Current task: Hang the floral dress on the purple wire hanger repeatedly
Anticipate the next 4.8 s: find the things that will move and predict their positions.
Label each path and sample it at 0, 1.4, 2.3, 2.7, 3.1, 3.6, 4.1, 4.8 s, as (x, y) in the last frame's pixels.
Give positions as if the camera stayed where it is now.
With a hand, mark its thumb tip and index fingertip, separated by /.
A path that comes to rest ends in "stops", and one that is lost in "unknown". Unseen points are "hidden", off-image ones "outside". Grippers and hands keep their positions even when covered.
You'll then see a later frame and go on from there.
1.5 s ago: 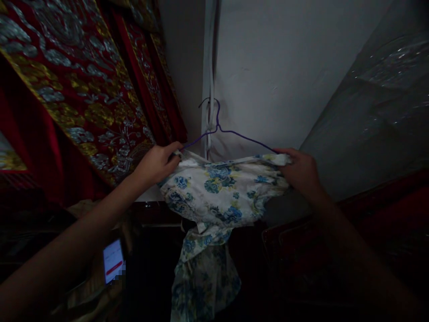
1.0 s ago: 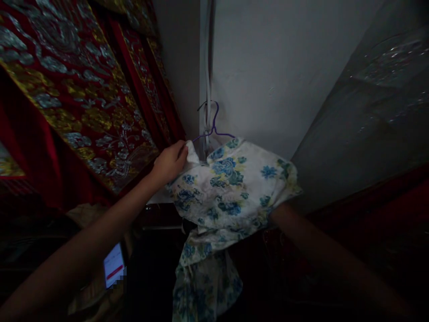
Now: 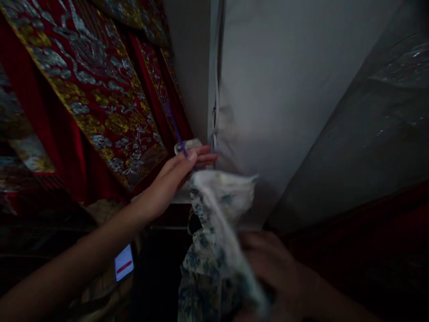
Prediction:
white dress with blue floral print: (214, 241) (211, 218) (213, 220) (211, 216) (209, 209) (209, 207) (203, 214) (216, 224)
purple wire hanger: (188, 161) (216, 148) (209, 146) stops
left hand: (196, 157)/(210, 152) (212, 208)/(213, 202) (213, 231)/(193, 210) (213, 231)/(216, 231) (212, 227)/(215, 229) (206, 153)/(207, 153) (160, 194)/(160, 195) (200, 205)/(201, 212)
right hand: (236, 300)/(223, 257) (277, 142)/(273, 152) (214, 227)/(217, 238) (223, 204)/(224, 213) (227, 147)/(227, 157) (214, 163)/(216, 175) (210, 215)/(214, 229) (234, 211)/(228, 219)

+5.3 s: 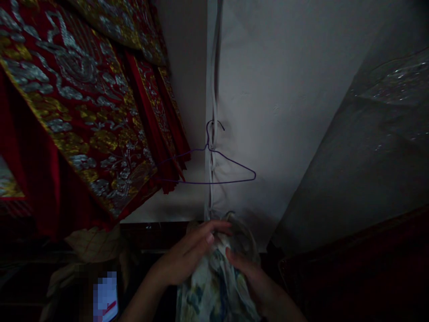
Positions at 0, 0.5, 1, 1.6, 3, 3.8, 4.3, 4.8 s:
white dress with blue floral print: (216, 282) (205, 254) (202, 251) (202, 247) (209, 237) (216, 234) (198, 279) (192, 291)
purple wire hanger: (208, 164) (208, 164) (208, 164) (220, 167) (209, 160) (207, 160) (159, 191) (173, 240)
left hand: (214, 236)/(231, 229) (180, 249)/(177, 255) (159, 228)/(165, 226) (178, 168)/(185, 162) (158, 193)/(159, 192) (181, 200)/(181, 193) (147, 163)/(166, 163) (180, 212)/(190, 219)
right hand: (223, 245)/(207, 250) (223, 197)/(213, 182) (231, 197)/(231, 201) (225, 203)/(219, 205) (236, 198)/(231, 198) (283, 145)/(272, 156) outside/(193, 294) (233, 198)/(232, 183)

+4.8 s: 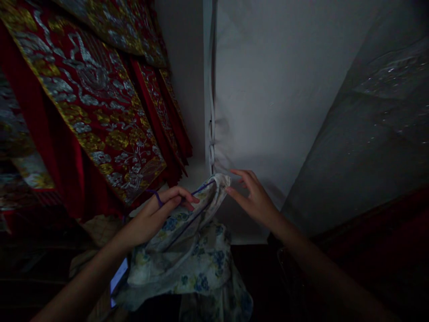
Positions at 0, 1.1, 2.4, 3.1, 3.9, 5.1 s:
white dress with blue floral print: (194, 259) (210, 217) (213, 235) (215, 234) (215, 232) (217, 285)
purple wire hanger: (178, 215) (226, 151) (219, 163) stops
left hand: (183, 198)/(192, 204) (189, 203)/(177, 191) (219, 232)/(213, 237) (218, 235)/(220, 240) (222, 171)/(224, 172) (226, 223)/(232, 220)
right hand: (230, 187)/(229, 175) (275, 163)/(272, 165) (229, 228)/(223, 232) (220, 218)/(218, 229) (226, 176)/(222, 186) (239, 214)/(217, 217)

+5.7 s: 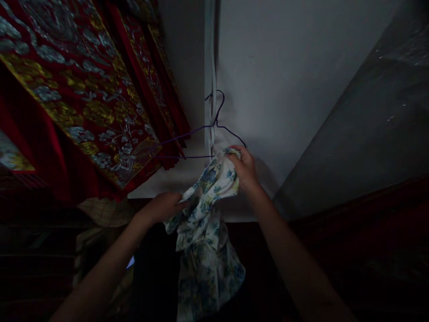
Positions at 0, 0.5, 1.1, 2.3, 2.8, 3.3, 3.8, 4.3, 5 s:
white dress with blue floral print: (206, 231) (207, 228) (207, 226) (216, 210) (223, 205) (193, 257) (196, 229) (203, 201) (211, 209)
purple wire hanger: (211, 140) (211, 140) (228, 144) (212, 134) (221, 128) (186, 175) (172, 178) (210, 124) (225, 140)
left hand: (192, 203)/(185, 209) (169, 184)/(166, 181) (181, 161)/(181, 162) (188, 136)/(193, 131) (183, 127)/(185, 118) (190, 172)/(193, 167) (165, 155)/(161, 144) (208, 192)/(212, 172) (217, 214)/(216, 209)
right hand: (227, 154)/(229, 148) (236, 164)/(241, 173) (233, 172)/(235, 179) unknown

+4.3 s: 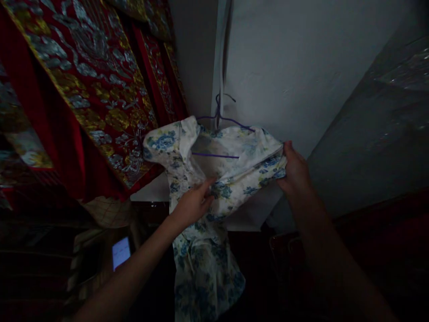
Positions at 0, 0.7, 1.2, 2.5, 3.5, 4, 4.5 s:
white dress with blue floral print: (206, 206) (213, 214) (218, 219) (213, 215) (207, 247) (209, 247) (210, 273)
purple wire hanger: (218, 134) (218, 149) stops
left hand: (211, 197)/(216, 179) (219, 220)/(218, 215) (222, 132)/(211, 128) (210, 153)/(201, 138) (179, 176)/(184, 172) (236, 320)/(243, 276) (217, 261)/(229, 262)
right hand: (285, 139)/(278, 147) (215, 225)/(215, 222) (224, 219)/(224, 224) unknown

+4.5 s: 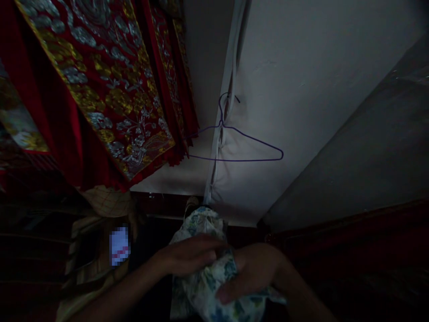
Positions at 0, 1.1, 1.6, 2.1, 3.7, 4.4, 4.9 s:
white dress with blue floral print: (211, 268) (214, 244) (207, 230) (212, 229) (220, 213) (199, 237) (182, 254)
purple wire hanger: (225, 142) (225, 142) (225, 142) (231, 143) (225, 138) (181, 181) (194, 202)
left hand: (219, 257)/(230, 258) (205, 245)/(209, 241) (180, 186)/(176, 187) (173, 162)/(181, 161) (182, 149)/(187, 136) (191, 160)/(187, 164) (221, 185)/(216, 150)
right hand: (221, 312)/(221, 310) (224, 181)/(221, 160) (246, 172)/(237, 167) (248, 171)/(244, 171) (275, 148)/(264, 149) (226, 190)/(219, 167) (225, 209)/(233, 181)

